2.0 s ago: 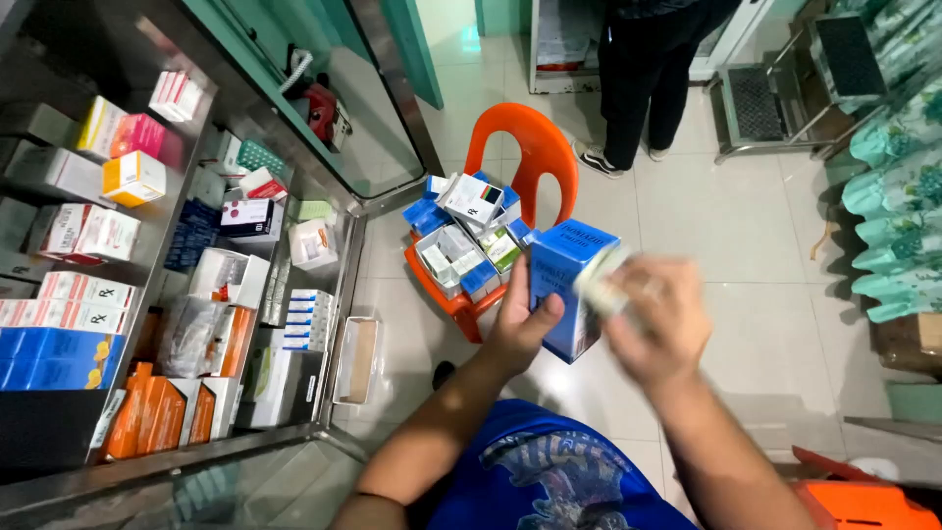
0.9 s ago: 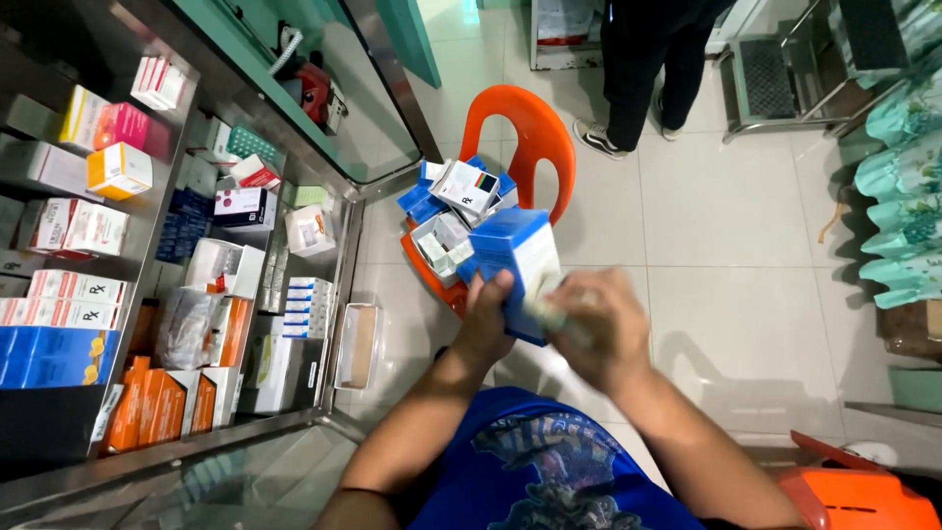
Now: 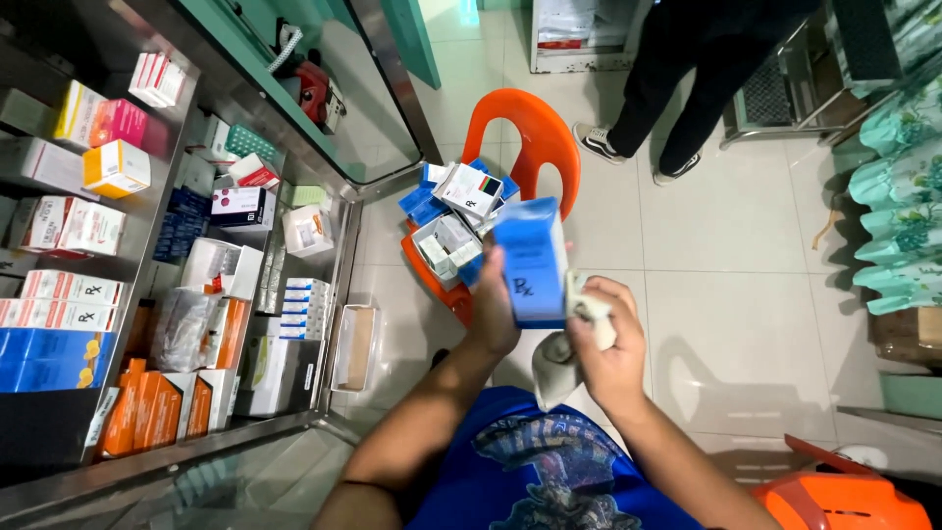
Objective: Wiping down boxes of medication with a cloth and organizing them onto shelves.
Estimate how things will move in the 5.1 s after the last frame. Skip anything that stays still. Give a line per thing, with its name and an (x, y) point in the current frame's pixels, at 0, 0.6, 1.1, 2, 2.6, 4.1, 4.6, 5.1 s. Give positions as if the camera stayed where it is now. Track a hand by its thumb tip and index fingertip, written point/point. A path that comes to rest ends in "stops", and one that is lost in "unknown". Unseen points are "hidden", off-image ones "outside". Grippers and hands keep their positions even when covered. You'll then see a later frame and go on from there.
blue medicine box: (531, 264) (531, 247) (530, 263) (532, 267) (527, 262) (541, 270) (539, 273) (511, 254)
off-white wiping cloth: (570, 342) (551, 313) (580, 284) (575, 267) (595, 294) (583, 302) (581, 298) (549, 339)
left hand: (497, 243)/(518, 226) (503, 236)/(487, 202) (510, 267)/(496, 215) (522, 280)/(518, 232) (541, 302)/(507, 224) (539, 260)/(531, 222) (505, 241)/(527, 219) (530, 270)/(473, 226)
right hand: (575, 316)/(579, 295) (553, 330)/(552, 318) (573, 290)/(574, 279) (566, 271)/(574, 258) (583, 294)/(587, 285) (577, 290)/(579, 276) (571, 287)/(575, 276) (547, 306)/(554, 285)

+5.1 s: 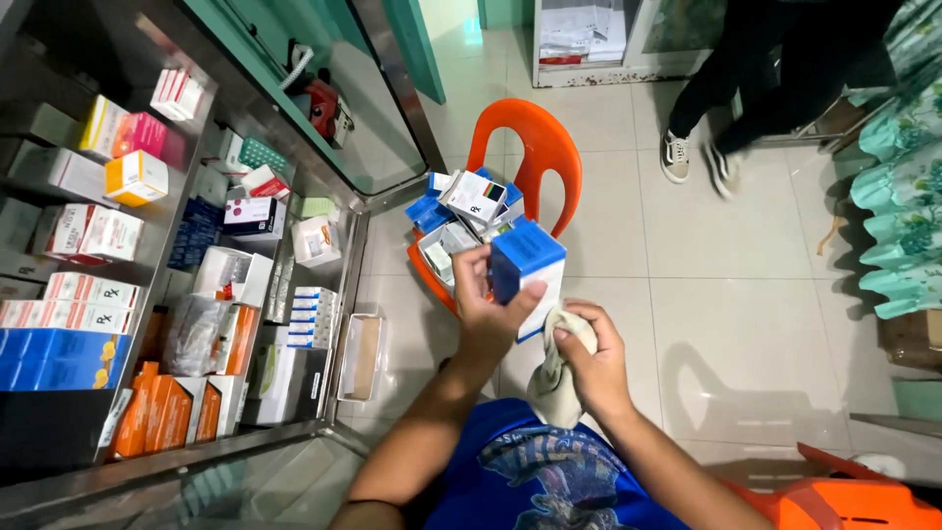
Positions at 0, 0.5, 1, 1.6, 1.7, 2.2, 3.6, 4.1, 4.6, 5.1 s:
blue medicine box: (528, 277) (511, 288) (456, 258) (433, 254) (430, 259) (432, 261) (420, 265) (439, 262) (460, 272) (449, 284)
off-white wiping cloth: (561, 364) (566, 322) (471, 326) (444, 319) (474, 280) (465, 280) (477, 313) (469, 307) (494, 291) (479, 326)
left hand: (547, 293)/(491, 250) (513, 263)/(485, 234) (431, 234)/(415, 222) (408, 230)/(402, 212) (416, 226)/(408, 207) (413, 227)/(412, 209) (394, 250)/(405, 224) (401, 250)/(409, 224) (433, 272)/(438, 236) (451, 327)/(455, 247)
right hand: (559, 331)/(566, 311) (554, 320)/(560, 302) (472, 343)/(472, 327) (457, 330)/(458, 314) (460, 302)/(464, 279) (457, 305)/(466, 288) (472, 317)/(473, 306) (468, 328)/(467, 311) (490, 294)/(489, 280) (476, 350)/(476, 332)

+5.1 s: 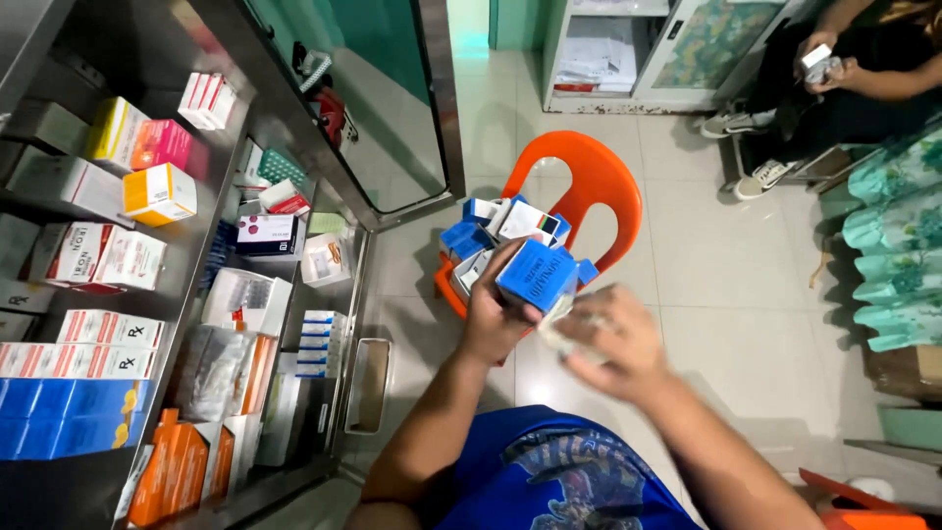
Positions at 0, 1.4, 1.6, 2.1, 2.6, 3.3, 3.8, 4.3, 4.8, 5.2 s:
blue medicine box: (536, 280) (459, 250) (451, 239) (476, 256) (491, 240) (611, 290) (627, 281) (653, 287) (634, 301) (629, 284)
off-white wiping cloth: (561, 324) (507, 292) (480, 292) (512, 259) (513, 291) (654, 361) (639, 346) (691, 347) (699, 322) (658, 339)
left hand: (543, 325)/(537, 242) (430, 240)/(426, 210) (429, 218)/(420, 200) (469, 235)/(452, 205) (464, 233)/(462, 194) (615, 294)/(588, 237) (646, 285)/(593, 228) (680, 333)/(611, 240) (618, 292)/(586, 256) (606, 303)/(590, 271)
right hand: (557, 348)/(558, 330) (502, 302)/(502, 283) (483, 311)/(486, 294) (511, 259)/(512, 250) (508, 306)/(507, 290) (650, 313)/(639, 298) (643, 365)/(645, 342) (689, 357)/(693, 343) (690, 330)/(695, 318) (659, 357)/(666, 341)

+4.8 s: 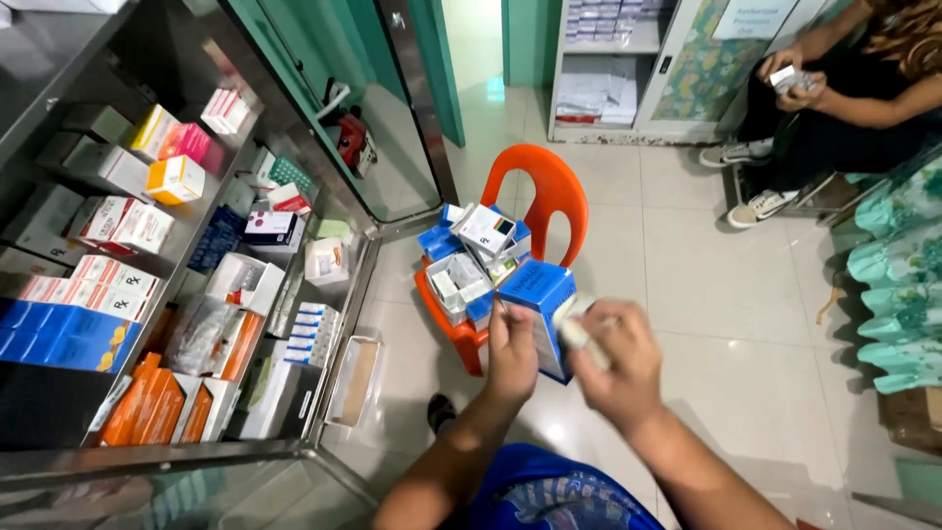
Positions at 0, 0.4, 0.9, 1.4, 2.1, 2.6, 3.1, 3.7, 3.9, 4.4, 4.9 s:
blue medicine box: (539, 315) (542, 302) (551, 315) (524, 338) (510, 324) (407, 399) (116, 415) outside outside outside outside
off-white wiping cloth: (578, 330) (545, 343) (585, 304) (544, 357) (552, 403) (439, 460) outside (6, 498) outside outside outside
left hand: (519, 302)/(505, 273) (519, 316)/(510, 288) (563, 351)/(541, 286) (556, 368)/(533, 310) (536, 344)/(484, 308) (335, 455)/(331, 386) (7, 495)/outside outside outside outside outside
right hand: (571, 337)/(575, 326) (545, 361)/(550, 346) (582, 306)/(584, 301) (547, 366)/(550, 365) (518, 394)/(524, 338) (390, 451)/(384, 403) outside/(69, 456) outside outside outside outside

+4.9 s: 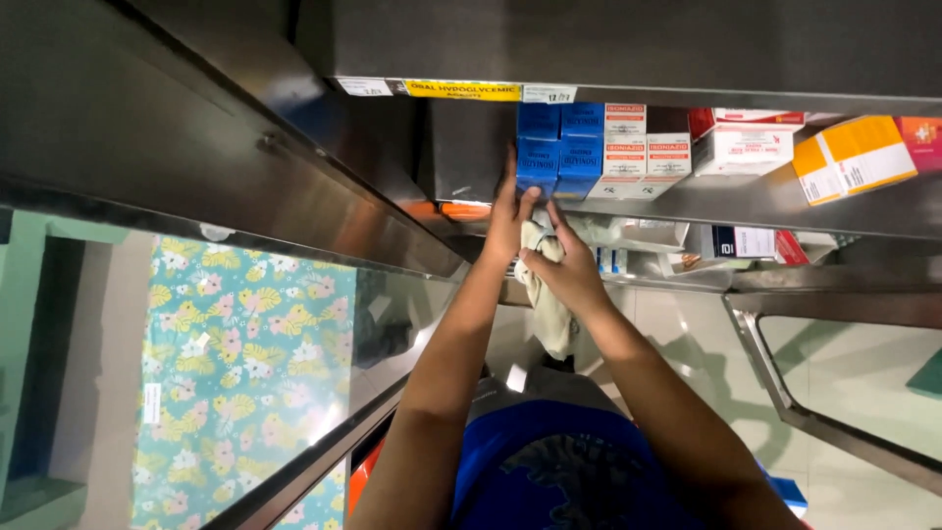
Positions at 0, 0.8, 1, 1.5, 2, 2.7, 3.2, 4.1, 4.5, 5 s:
blue medicine box: (537, 166) (663, 307) stops
off-white wiping cloth: (545, 291) (642, 380) (698, 463) outside outside outside outside outside outside outside
left hand: (536, 185)/(511, 145) (630, 255)/(606, 211) (737, 410)/(758, 386) outside outside outside outside outside outside outside
right hand: (521, 251)/(549, 198) (644, 351)/(678, 329) (730, 439)/(768, 438) outside outside outside outside outside outside outside

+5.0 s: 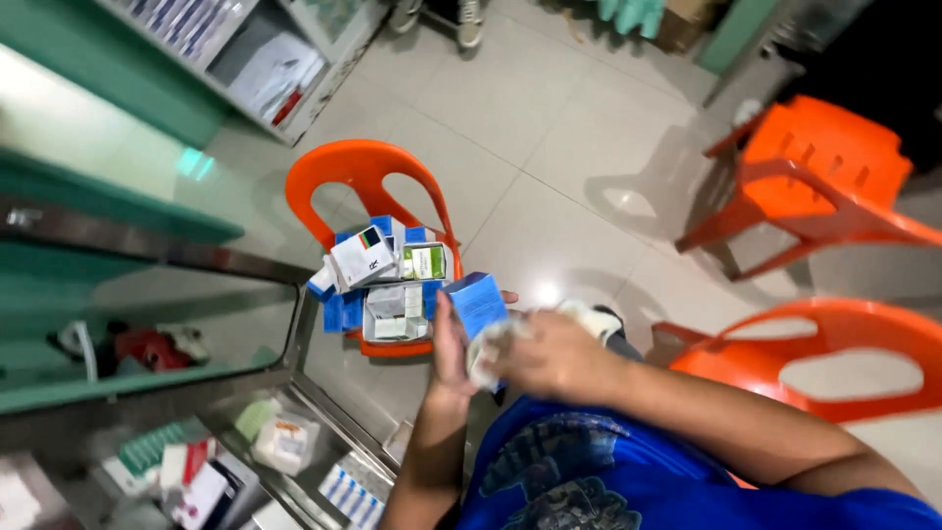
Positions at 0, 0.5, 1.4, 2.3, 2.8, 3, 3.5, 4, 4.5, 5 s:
blue medicine box: (478, 317) (533, 310) (516, 292) (458, 295) (471, 273) (471, 280) (498, 253) (536, 234) (480, 215) (514, 215)
off-white wiping cloth: (493, 350) (503, 326) (548, 321) (451, 349) (396, 325) (415, 336) (492, 287) (560, 253) (512, 331) (541, 291)
left hand: (443, 307)/(488, 289) (439, 321)/(474, 312) (483, 347)/(480, 319) (490, 380)/(410, 348) (447, 392)/(378, 327) (440, 384)/(374, 323) (425, 348)/(418, 273) (489, 304)/(485, 254) (429, 274)/(479, 287) (497, 277)/(517, 238)
right hand: (499, 370)/(479, 368) (513, 352)/(500, 345) (568, 343)/(550, 351) (470, 368)/(471, 360) (415, 337)/(399, 325) (442, 354)/(429, 346) (501, 309)/(501, 293) (556, 256)/(566, 257) (530, 347)/(524, 339) (549, 310)/(548, 305)

